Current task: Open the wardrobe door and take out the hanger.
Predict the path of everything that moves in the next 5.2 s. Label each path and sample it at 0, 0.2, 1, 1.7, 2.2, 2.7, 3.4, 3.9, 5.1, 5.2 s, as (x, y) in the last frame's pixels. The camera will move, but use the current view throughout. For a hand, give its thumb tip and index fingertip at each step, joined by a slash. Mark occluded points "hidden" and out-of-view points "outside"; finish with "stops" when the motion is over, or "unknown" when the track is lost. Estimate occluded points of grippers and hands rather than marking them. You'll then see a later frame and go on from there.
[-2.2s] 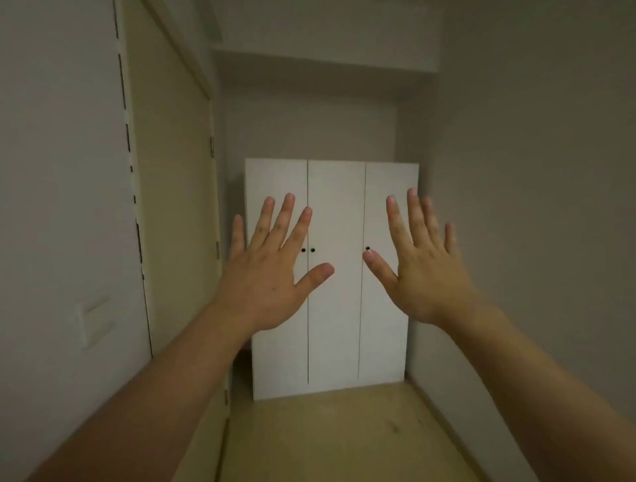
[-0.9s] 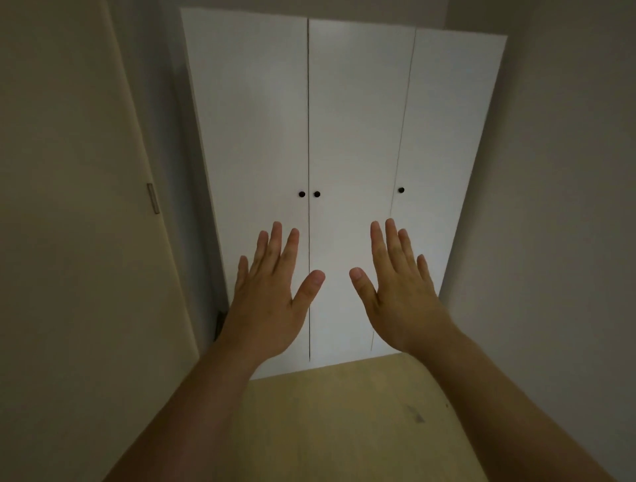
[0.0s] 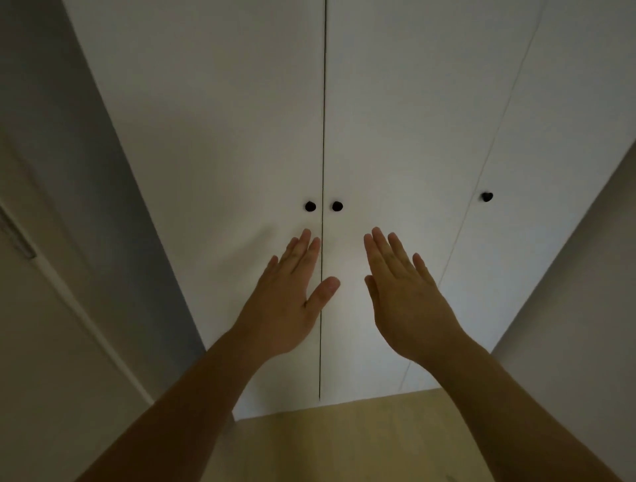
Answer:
white wardrobe door: (238, 209) (238, 209) (237, 214) (234, 227) (207, 238) (125, 232) (83, 229) (183, 234) stops
white wardrobe door: (397, 209) (397, 209) (397, 209) (397, 209) (397, 209) (397, 209) (397, 209) (397, 209) (417, 209) (416, 218)
left hand: (332, 279)/(316, 235) (330, 243)/(318, 213) (323, 218)/(318, 210) (286, 253)/(290, 249) (229, 272)/(228, 250) (82, 329)/(84, 294) outside (228, 216)/(237, 201) (353, 205)/(362, 210) (370, 213)/(380, 218)
right hand: (372, 277)/(373, 236) (361, 249)/(362, 214) (361, 239)/(353, 209) (307, 245)/(293, 240) (266, 278)/(250, 287) (160, 335)/(104, 345) (55, 350)/(9, 320) (275, 218)/(267, 213) (396, 222)/(391, 214) (413, 229)/(403, 223)

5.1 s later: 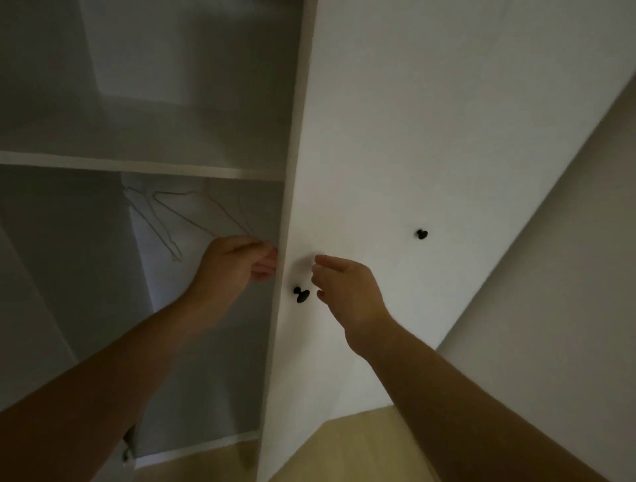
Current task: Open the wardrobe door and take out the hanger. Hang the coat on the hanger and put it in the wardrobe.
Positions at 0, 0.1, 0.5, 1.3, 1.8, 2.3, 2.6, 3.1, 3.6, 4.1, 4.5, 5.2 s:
white wardrobe door: (353, 238) (358, 252) (446, 277) (482, 278) (374, 310) (374, 310) (374, 310) (374, 310) (374, 310) (374, 310) (374, 310) hidden
white wire hanger: (152, 224) (152, 224) (152, 224) (152, 224) (152, 224) (152, 224) (152, 224) (165, 218) (163, 245) (256, 320) outside hidden
left hand: (268, 246)/(278, 254) (287, 259)/(298, 269) (422, 316)/(429, 326) (515, 323)/(526, 327) (286, 307)/(299, 317) (176, 231)/(164, 254) (180, 223)/(170, 243) (191, 225)/(190, 231) (204, 254)/(204, 258) (281, 321)/(282, 341) outside unknown
right hand: (318, 272)/(315, 259) (337, 283)/(326, 274) (441, 326)/(430, 331) (614, 382)/(593, 372) (379, 305)/(377, 287) (249, 252)/(242, 269) (245, 253)/(234, 264) (239, 251)/(231, 254) (244, 267)/(245, 282) (286, 318)/(288, 324) outside unknown

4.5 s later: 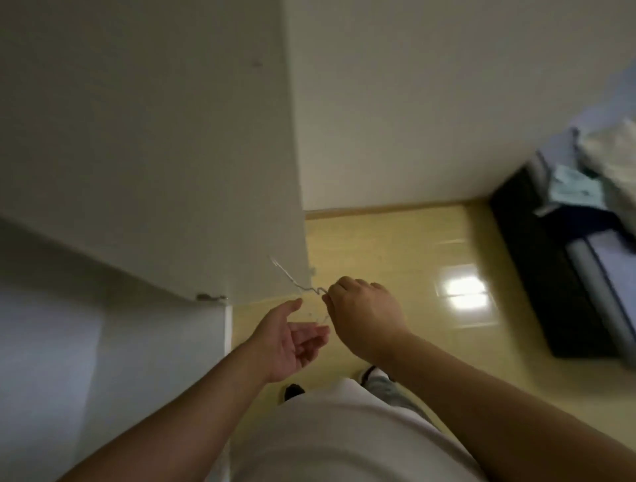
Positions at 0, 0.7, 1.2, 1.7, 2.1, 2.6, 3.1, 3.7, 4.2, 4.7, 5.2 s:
white wire hanger: (308, 293) outside outside outside outside outside outside outside outside outside outside
left hand: (308, 304)/(324, 331) outside outside outside outside outside outside outside outside outside outside
right hand: (334, 301)/(336, 304) outside outside outside outside outside outside outside outside outside outside

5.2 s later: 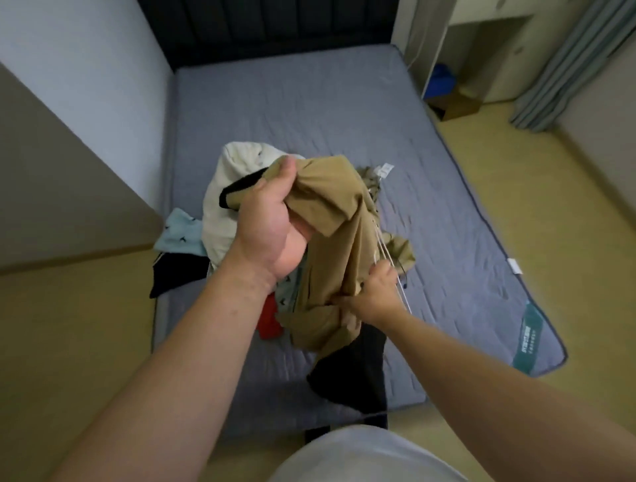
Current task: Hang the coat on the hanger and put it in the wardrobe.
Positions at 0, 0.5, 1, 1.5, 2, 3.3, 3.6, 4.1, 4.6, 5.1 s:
white wire hanger: (388, 258) (329, 297) (286, 276) (347, 328) (179, 189) (304, 332) (260, 285) (180, 200) (204, 313) (210, 317)
tan and black coat: (328, 253) (281, 289) (248, 307) (231, 306) (263, 287) (208, 343) (233, 299) (238, 351) (230, 366) (237, 341)
left hand: (287, 162)/(317, 166) (224, 285)/(211, 276) (216, 296)/(217, 308) (116, 181)/(106, 173) (251, 297)/(190, 233) (121, 303)/(26, 250) (61, 346)/(47, 329) (137, 329)/(121, 345) (21, 313)/(54, 338) (72, 271)/(111, 300)
right hand: (329, 300)/(371, 266) (303, 220)/(302, 215) (217, 191)/(237, 193) (236, 313)/(249, 270) (179, 133)/(167, 139) (174, 269)/(180, 256) (146, 180)/(125, 187) (137, 178)/(177, 182) (157, 230)/(202, 250) (177, 226)/(175, 249)

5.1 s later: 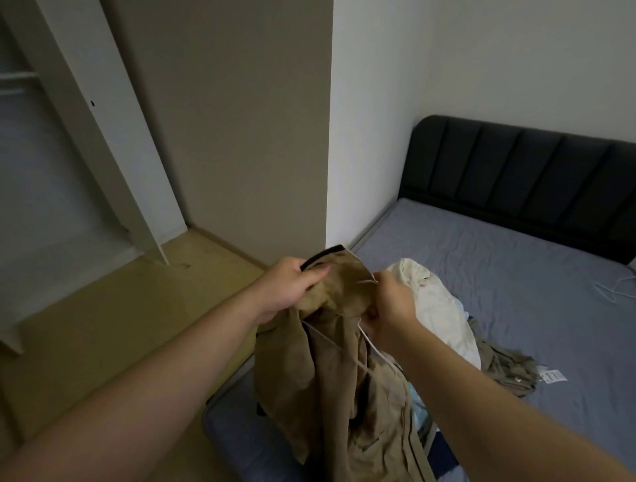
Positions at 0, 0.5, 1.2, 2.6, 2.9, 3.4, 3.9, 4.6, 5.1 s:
white wire hanger: (353, 338) (337, 339) (299, 285) (19, 301) (45, 293) (17, 248) outside outside outside
tan and black coat: (333, 383) (310, 403) (291, 376) (126, 368) (87, 354) (50, 316) (42, 291) outside outside
left hand: (331, 266)/(326, 289) (337, 317)/(331, 324) (300, 251)/(263, 265) outside (25, 256)/outside outside outside outside outside
right hand: (373, 279)/(367, 289) (340, 274)/(340, 286) (381, 296)/(375, 296) (149, 228)/(192, 222) (85, 210)/(123, 207) outside/(22, 188) (27, 176)/(62, 185) outside outside

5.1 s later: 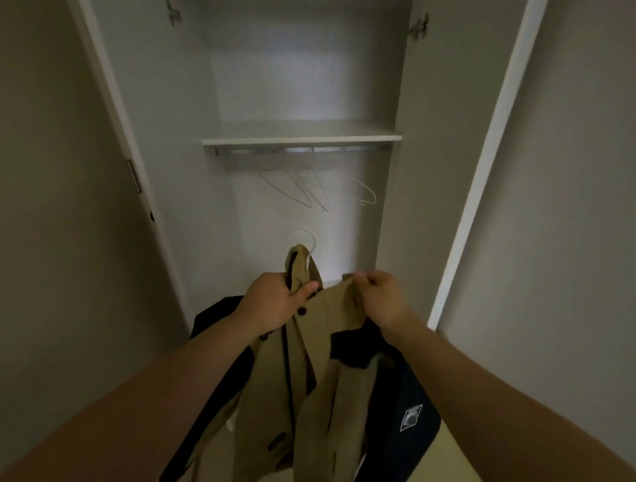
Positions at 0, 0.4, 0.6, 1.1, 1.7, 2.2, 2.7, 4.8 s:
white wire hanger: (311, 273) (294, 222) (293, 205) (278, 188) (262, 178) (269, 171) (269, 176) hidden
tan and black coat: (308, 388) (298, 275) (292, 249) (285, 227) (270, 225) (276, 226) (281, 230) (295, 255)
left hand: (314, 283)/(292, 308) (295, 218)/(292, 231) (291, 196)/(287, 213) (267, 204)/(270, 205) (254, 183)/(255, 185) (252, 184)/(252, 176) (260, 197)/(259, 184) (276, 278)/(277, 279)
right hand: (357, 272)/(347, 288) (320, 216)/(319, 227) (307, 205)/(308, 212) (290, 186)/(291, 193) (273, 181)/(272, 188) (281, 170)/(282, 171) (279, 175)/(282, 177) (305, 292)/(304, 295)

